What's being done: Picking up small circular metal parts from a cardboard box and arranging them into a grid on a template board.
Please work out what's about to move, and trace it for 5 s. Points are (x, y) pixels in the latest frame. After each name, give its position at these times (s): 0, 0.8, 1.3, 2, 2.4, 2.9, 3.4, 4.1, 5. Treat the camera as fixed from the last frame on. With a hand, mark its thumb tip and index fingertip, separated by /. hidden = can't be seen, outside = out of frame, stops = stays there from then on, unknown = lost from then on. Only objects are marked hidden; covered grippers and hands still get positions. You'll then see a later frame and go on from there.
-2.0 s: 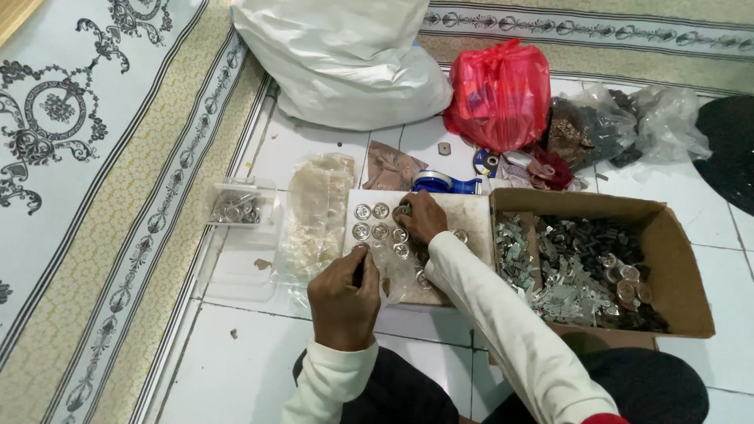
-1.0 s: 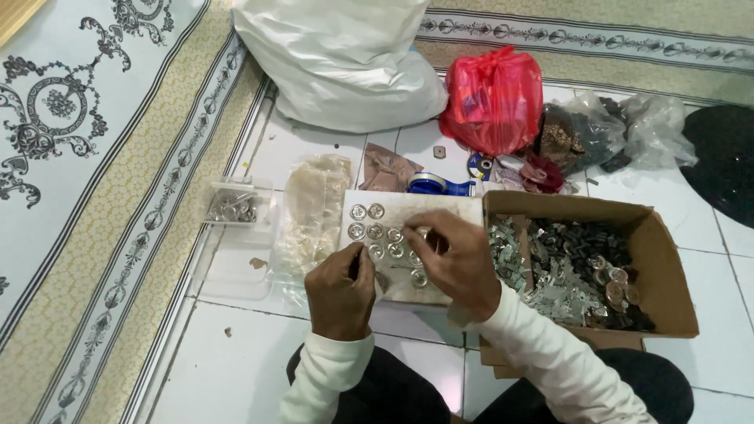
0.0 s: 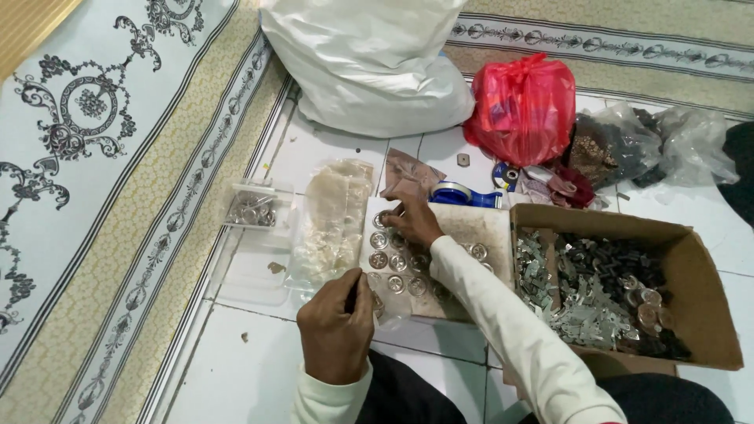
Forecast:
small clear plastic bag: (386, 302) (402, 312) (429, 319) (429, 331) (427, 331) (425, 331) (438, 324) (422, 320) (414, 325)
round metal disc: (406, 235) (433, 282) hidden hidden hidden hidden hidden hidden hidden
round metal disc: (382, 220) (449, 307) hidden hidden hidden hidden hidden hidden hidden
round metal disc: hidden hidden (463, 252) (463, 252) (463, 249) (496, 249) hidden hidden hidden
round metal disc: hidden hidden (449, 251) (449, 251) (449, 251) (449, 251) (449, 251) (435, 244) (437, 240)
round metal disc: (418, 246) (418, 246) (418, 246) (418, 246) (418, 246) (418, 246) (418, 246) (418, 246) (434, 242)
left hand: (363, 278)/(360, 269) (375, 280)/(379, 282) (401, 290)/(404, 287) (400, 300)/(404, 306) (397, 300)/(402, 300) (403, 300)/(408, 296) (411, 295)/(415, 287) (396, 295)/(397, 285) (386, 298)/(392, 301)
right hand: (383, 221)/(382, 197) (428, 292)/(441, 265) (500, 244)/(504, 231) (468, 249)/(480, 240) (449, 253)/(457, 236) (474, 247)/(475, 234) (451, 313)/(455, 290) (430, 242)/(438, 236) (437, 243)/(444, 236)

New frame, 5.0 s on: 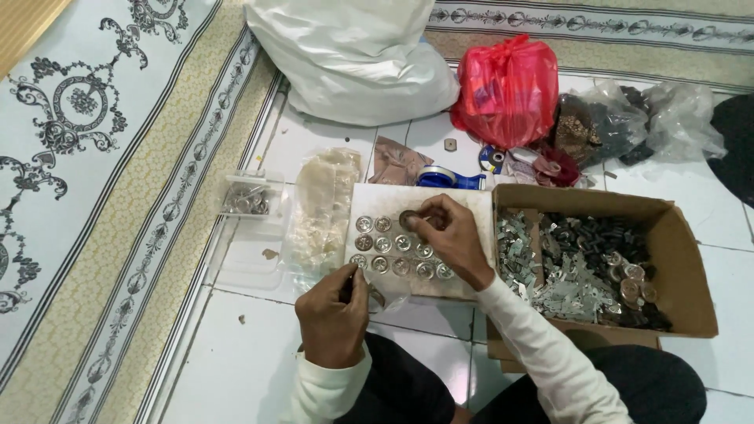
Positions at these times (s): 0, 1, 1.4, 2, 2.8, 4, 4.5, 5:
small clear plastic bag: (382, 296) (362, 298) (355, 300) (361, 299) (384, 304) (390, 299) (387, 295) (381, 296)
round metal disc: (364, 224) (364, 224) (365, 221) (377, 238) hidden hidden hidden hidden
round metal disc: (466, 249) (466, 249) (466, 249) (466, 248) (465, 246) (416, 278) hidden hidden
round metal disc: (445, 248) (445, 248) (445, 248) (445, 248) (445, 248) (414, 279) hidden hidden
left hand: (356, 271)/(361, 274) (335, 280)/(336, 274) (331, 281)/(332, 278) (337, 280)/(345, 293) (356, 279)/(359, 277) (364, 279)/(367, 275) (358, 278)/(365, 292) (358, 278)/(360, 275)
right hand: (409, 220)/(417, 214) (379, 228)/(388, 215) (361, 226)/(368, 209) (383, 237)/(383, 222) (458, 254)/(461, 234) (421, 288)/(422, 269) (412, 236)/(416, 220) (419, 244)/(425, 234)

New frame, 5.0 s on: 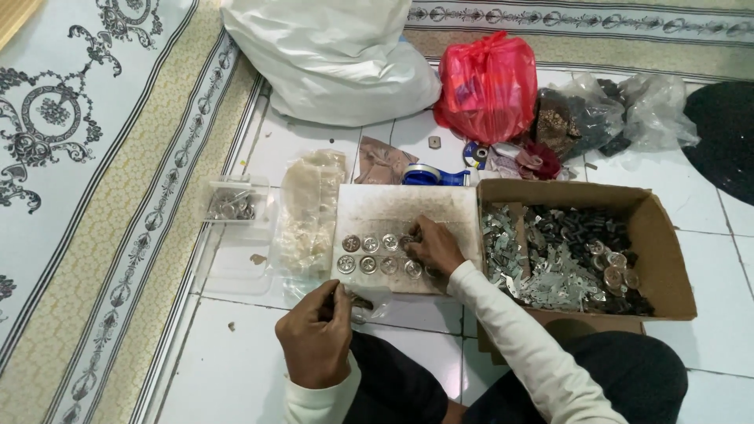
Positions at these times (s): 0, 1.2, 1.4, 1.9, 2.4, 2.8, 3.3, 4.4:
small clear plastic bag: (365, 304) (361, 301) (359, 301) (361, 302) (358, 303) (354, 304) (340, 304) (336, 308)
round metal disc: (390, 241) (399, 228) (400, 228) (406, 222) (362, 256) hidden hidden hidden
left hand: (341, 287)/(343, 283) (333, 285)/(339, 288) (332, 285)/(338, 293) (336, 286)/(340, 287) (332, 284)/(338, 289) (325, 287)/(331, 286) (308, 293)/(309, 287) (310, 297)/(312, 295)
right hand: (406, 246)/(411, 236) (391, 239)/(400, 216) (399, 236)/(403, 221) (400, 230)/(410, 218) (374, 267)/(373, 251) (368, 240)/(370, 230) (367, 246)/(368, 232) (370, 244)/(363, 233)

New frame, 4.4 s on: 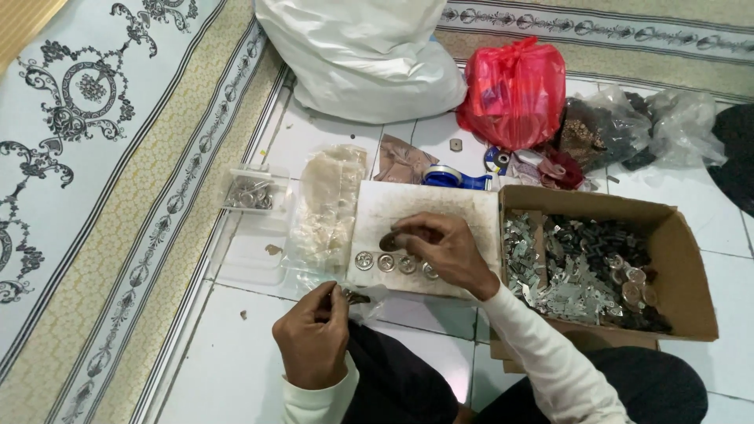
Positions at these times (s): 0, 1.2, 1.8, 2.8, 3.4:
small clear plastic bag: (362, 302) (397, 308) (405, 309) (399, 304) (404, 308)
round metal disc: (430, 269) (430, 269) (430, 269) (432, 263) (415, 260)
left hand: (336, 289)/(339, 287) (368, 292)/(369, 284) (379, 290)/(382, 285) (375, 290)/(374, 282) (376, 291)/(375, 282)
right hand: (399, 240)/(392, 228) (457, 279)/(456, 255) (457, 274)/(466, 270) (424, 273)/(427, 247) (403, 270)/(407, 247)

